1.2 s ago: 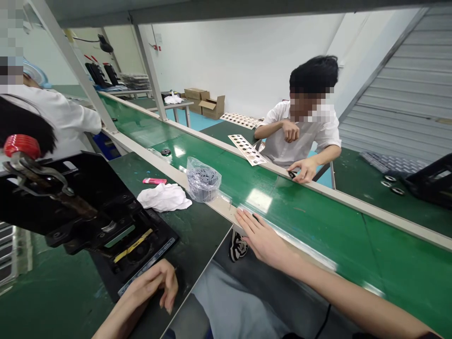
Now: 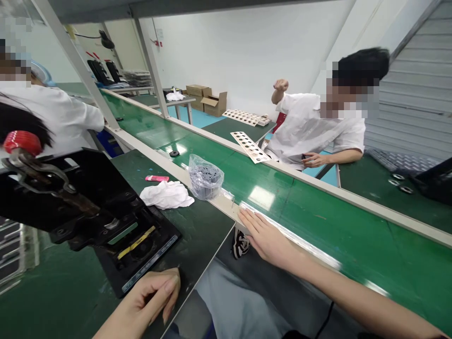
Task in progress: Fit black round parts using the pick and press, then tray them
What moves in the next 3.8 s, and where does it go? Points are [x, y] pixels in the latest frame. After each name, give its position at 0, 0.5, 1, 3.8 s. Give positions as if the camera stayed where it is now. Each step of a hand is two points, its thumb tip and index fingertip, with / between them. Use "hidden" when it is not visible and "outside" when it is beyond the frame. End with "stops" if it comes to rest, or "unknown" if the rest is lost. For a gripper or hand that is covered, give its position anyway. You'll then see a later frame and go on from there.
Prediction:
left hand: [176, 277]/[160, 323] [165, 285]/[141, 331] [163, 265]/[143, 326] [160, 287]/[145, 320]

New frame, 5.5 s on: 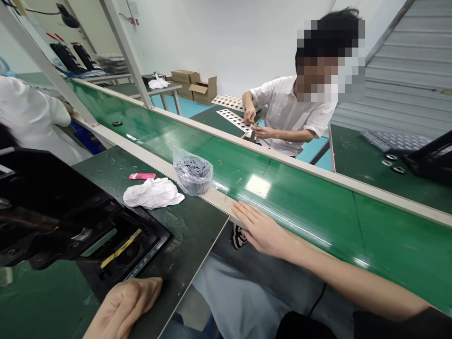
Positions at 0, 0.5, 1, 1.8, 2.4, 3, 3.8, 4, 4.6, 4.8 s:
black round part: hidden hidden [215, 177] [215, 177] [219, 185] [231, 221] [180, 231] [181, 231] [176, 247] [175, 249]
right hand: [245, 229]/[232, 207] [245, 229]/[231, 207] [245, 229]/[232, 207] [245, 229]/[232, 208] [229, 194]/[224, 185] [235, 210]/[234, 218] [227, 227]/[223, 231] [225, 232]/[217, 228] [224, 238]/[213, 227] [234, 213]/[230, 212]

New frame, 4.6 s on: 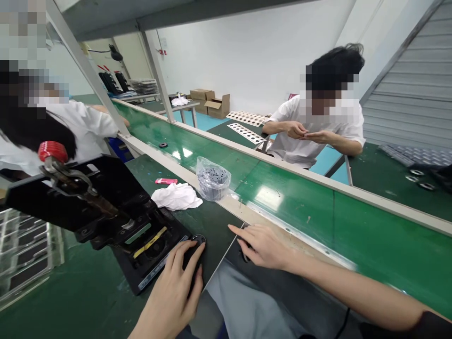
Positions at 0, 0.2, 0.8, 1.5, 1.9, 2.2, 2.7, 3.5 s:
black round part: [198, 243] [198, 244] [198, 262] [195, 271] [194, 274] [193, 276] [192, 278] [262, 165]
thin wooden pick: hidden [244, 211] [236, 204] [237, 209] [237, 211] [238, 212] hidden hidden
left hand: [200, 268]/[208, 244] [199, 270]/[205, 249] [202, 270]/[204, 252] [209, 275]/[197, 255] [212, 280]/[198, 252] [207, 276]/[197, 253] [206, 283]/[195, 255] [197, 275]/[203, 262]
right hand: [241, 240]/[230, 229] [251, 217]/[247, 217] [240, 209]/[242, 215] [238, 213]/[243, 216] [238, 215]/[244, 218] [236, 217]/[242, 215] [202, 264]/[216, 269] unknown

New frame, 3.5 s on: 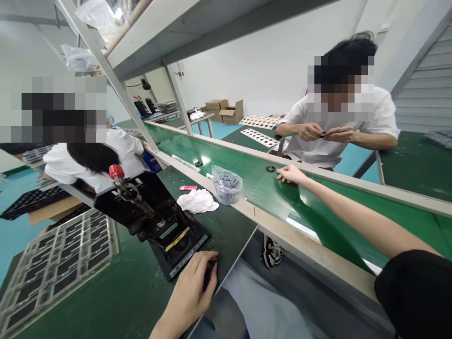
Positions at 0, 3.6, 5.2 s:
left hand: [214, 268]/[219, 257] [186, 245]/[186, 282] [196, 254]/[188, 297]

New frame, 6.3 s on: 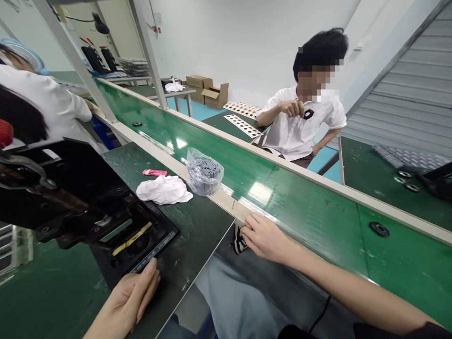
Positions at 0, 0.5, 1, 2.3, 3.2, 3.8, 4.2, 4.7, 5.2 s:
black round part: hidden hidden [224, 178] [189, 254] [198, 258] [201, 258] [201, 258] [199, 259] [200, 262]
thin wooden pick: hidden hidden hidden hidden [183, 228] [124, 250] [128, 246] [181, 261] [183, 263]
left hand: [155, 262]/[138, 321] [156, 266]/[133, 334] [149, 266]/outside [179, 287]/[178, 255] [192, 284]/[181, 260] [189, 294]/[178, 269] [188, 294]/[176, 273] [187, 292]/[170, 268] [188, 290]/[170, 268]
right hand: [244, 234]/[248, 238] [245, 234]/[249, 238] [252, 209]/[248, 214] [199, 244]/[190, 236] [185, 232]/[190, 233] [117, 256]/[141, 250] [120, 251]/[145, 247] [175, 266]/[190, 267] [180, 267]/[189, 273]

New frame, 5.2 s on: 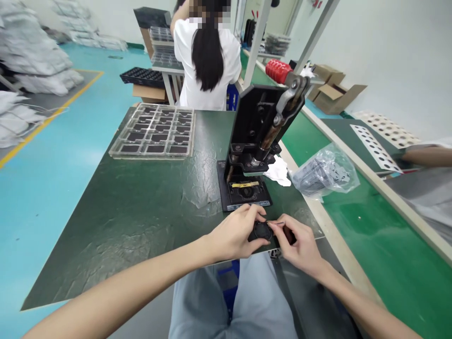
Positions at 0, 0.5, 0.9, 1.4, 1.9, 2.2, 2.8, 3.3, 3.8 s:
black round part: [263, 232] [263, 231] [262, 231] [263, 230] [264, 229] [262, 232] [264, 229] [249, 190] [249, 189]
thin wooden pick: [274, 223] [273, 220] [291, 205] [287, 224] [275, 223] [272, 223] [288, 214] [284, 217] [283, 218]
left hand: [266, 244]/[265, 218] [266, 244]/[261, 220] [270, 253]/[265, 216] [269, 248]/[267, 218] [270, 249]/[266, 219] [269, 246]/[265, 218] [269, 241]/[267, 216] [254, 196]/[239, 183] [254, 198]/[238, 184]
right hand: [272, 225]/[273, 234] [276, 219]/[279, 229] [291, 212]/[291, 195] [289, 215]/[287, 228] [277, 223]/[277, 233] [275, 225]/[279, 236] [294, 204]/[286, 214] [289, 209]/[280, 218] [288, 211]/[282, 221]

